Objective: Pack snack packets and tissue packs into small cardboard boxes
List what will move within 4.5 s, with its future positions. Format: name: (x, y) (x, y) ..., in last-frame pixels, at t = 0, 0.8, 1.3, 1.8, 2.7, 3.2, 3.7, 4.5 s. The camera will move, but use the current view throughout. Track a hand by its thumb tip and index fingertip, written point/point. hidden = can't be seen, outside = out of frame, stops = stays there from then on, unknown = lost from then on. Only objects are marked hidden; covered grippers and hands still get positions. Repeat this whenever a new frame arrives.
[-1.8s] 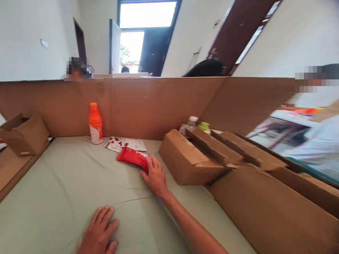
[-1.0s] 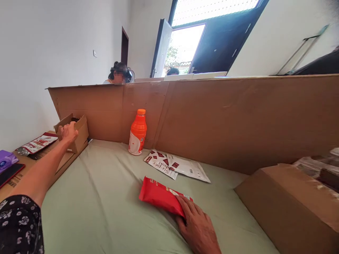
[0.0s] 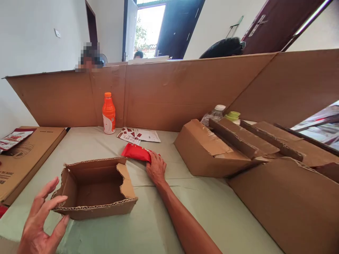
small cardboard box: (96, 189) (100, 190) (109, 188) (113, 189) (109, 188) (111, 187) (113, 189) (117, 192)
red snack packet: (137, 153) (137, 153) (137, 153) (137, 153) (137, 157) (136, 157) (132, 155) (143, 160)
left hand: (64, 212)/(67, 200) (71, 212)/(61, 188) (88, 209)/(85, 182) (91, 210)/(84, 180) (88, 209)/(80, 179) (89, 209)/(84, 180) unknown
right hand: (149, 163)/(148, 152) (150, 163)/(147, 153) (150, 163)/(147, 153) (150, 164)/(147, 154) (147, 166)/(144, 155) (148, 166)/(143, 156) (144, 166)/(141, 156) (160, 165)/(158, 165)

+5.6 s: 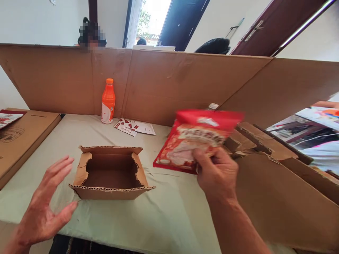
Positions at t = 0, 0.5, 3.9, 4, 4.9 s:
small cardboard box: (110, 174) (115, 185) hidden (125, 175) (119, 181)
red snack packet: (195, 141) (110, 155) (115, 176) stops
white pouch with barcode: (143, 128) (143, 128) (139, 128) (141, 130) (145, 141)
white Super Meal pouch: (127, 127) (127, 127) (125, 124) (126, 126) (124, 137)
left hand: (74, 195)/(73, 166) (86, 188)/(88, 190) unknown
right hand: (189, 150)/(197, 159) (124, 163)/(127, 168) (123, 136)/(125, 132) (127, 137)/(127, 133) (162, 138)/(162, 139)

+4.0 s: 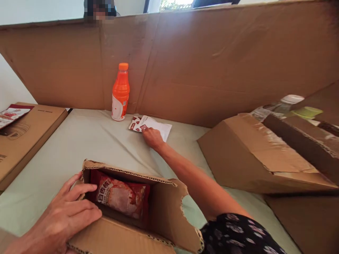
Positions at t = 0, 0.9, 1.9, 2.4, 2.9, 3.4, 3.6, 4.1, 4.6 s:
small cardboard box: (135, 210) (126, 214) (129, 211) (131, 215) stops
white pouch with barcode: (158, 129) (171, 161) (152, 163) (149, 174) (160, 176) (168, 178) (162, 175) (140, 176) (136, 180)
white Super Meal pouch: (139, 125) (136, 156) (181, 148) (177, 159) (204, 172) (230, 183) (212, 173) (163, 161) (161, 167)
left hand: (76, 230)/(105, 217) (75, 225)/(97, 223) (76, 216)/(97, 210) (77, 216)/(98, 210) (76, 223)/(101, 208) (76, 226)/(105, 204) (79, 224)/(105, 204) (80, 223)/(106, 202) (81, 221)/(106, 203)
right hand: (140, 138)/(140, 133) (205, 162)/(201, 159) (200, 161)/(195, 158) (188, 168)/(186, 167) (210, 182)/(205, 176) (228, 190)/(222, 184) (214, 184)/(210, 179) (179, 176)/(175, 174) (170, 177)/(167, 173)

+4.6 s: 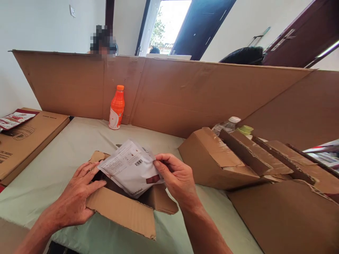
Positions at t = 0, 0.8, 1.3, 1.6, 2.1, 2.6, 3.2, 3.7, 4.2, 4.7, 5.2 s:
small cardboard box: (127, 195) (124, 194) (127, 193) (126, 192) (125, 192) (125, 192) (126, 192) (124, 192) (113, 206) stops
white pouch with barcode: (131, 167) (124, 184) stops
white Super Meal pouch: (147, 152) (137, 163) (145, 162) (145, 163) hidden hidden hidden hidden hidden (145, 183) (138, 179)
left hand: (86, 201)/(107, 186) (86, 200)/(104, 186) (87, 200)/(105, 188) (89, 198)/(104, 187) (89, 199)/(104, 187) (90, 199)/(105, 187) (89, 197)/(104, 181) (85, 197)/(101, 187) (70, 206)/(89, 198) stops
right hand: (154, 160)/(153, 162) (139, 175)/(136, 181) (161, 161)/(159, 167) (158, 166)/(157, 170) (159, 171)/(152, 171) (153, 172)/(144, 169) (150, 177)/(152, 180) unknown

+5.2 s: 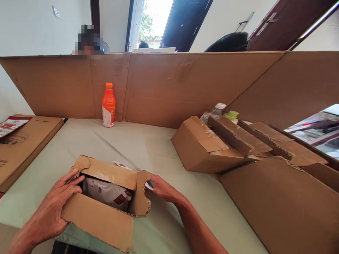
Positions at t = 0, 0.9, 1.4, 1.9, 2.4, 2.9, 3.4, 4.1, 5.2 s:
small cardboard box: (107, 200) (109, 198) (108, 204) (107, 198) (105, 198) (106, 193) (107, 195) (107, 192) (107, 191)
white pouch with barcode: (107, 193) (107, 193) hidden hidden hidden (94, 178) (96, 180) (98, 181) hidden
white Super Meal pouch: (132, 173) (148, 155) (109, 179) (102, 185) (98, 189) (95, 190) (104, 193) (104, 192) (99, 185)
left hand: (69, 206)/(82, 196) (72, 208)/(85, 196) (71, 213)/(85, 202) (67, 207)/(81, 192) (63, 204)/(77, 193) (63, 206)/(77, 195) (65, 204)/(77, 197) (67, 201)/(79, 196) (68, 196)/(78, 195)
right hand: (142, 189)/(134, 177) (160, 173)/(151, 164) (123, 187)/(126, 196) unknown

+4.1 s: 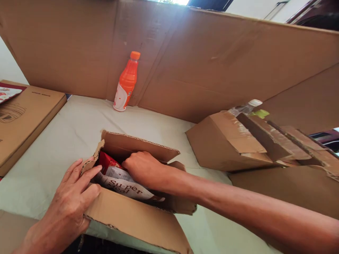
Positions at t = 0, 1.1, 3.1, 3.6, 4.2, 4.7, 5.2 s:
small cardboard box: (136, 190) (137, 190) (136, 185) (143, 175) (140, 171) (132, 168) (209, 180)
white pouch with barcode: (119, 174) hidden (137, 165) (137, 165) hidden hidden hidden
white Super Meal pouch: (127, 188) (121, 180) (134, 178) (134, 178) (134, 178) hidden hidden
left hand: (83, 198)/(100, 194) (86, 193)/(99, 192) (98, 202)/(105, 196) unknown
right hand: (131, 166)/(130, 173) (139, 183)/(139, 186) (174, 165)/(160, 163) (161, 177)/(148, 171) (186, 162)/(180, 143) (152, 200)/(146, 170) (231, 219)/(230, 191)

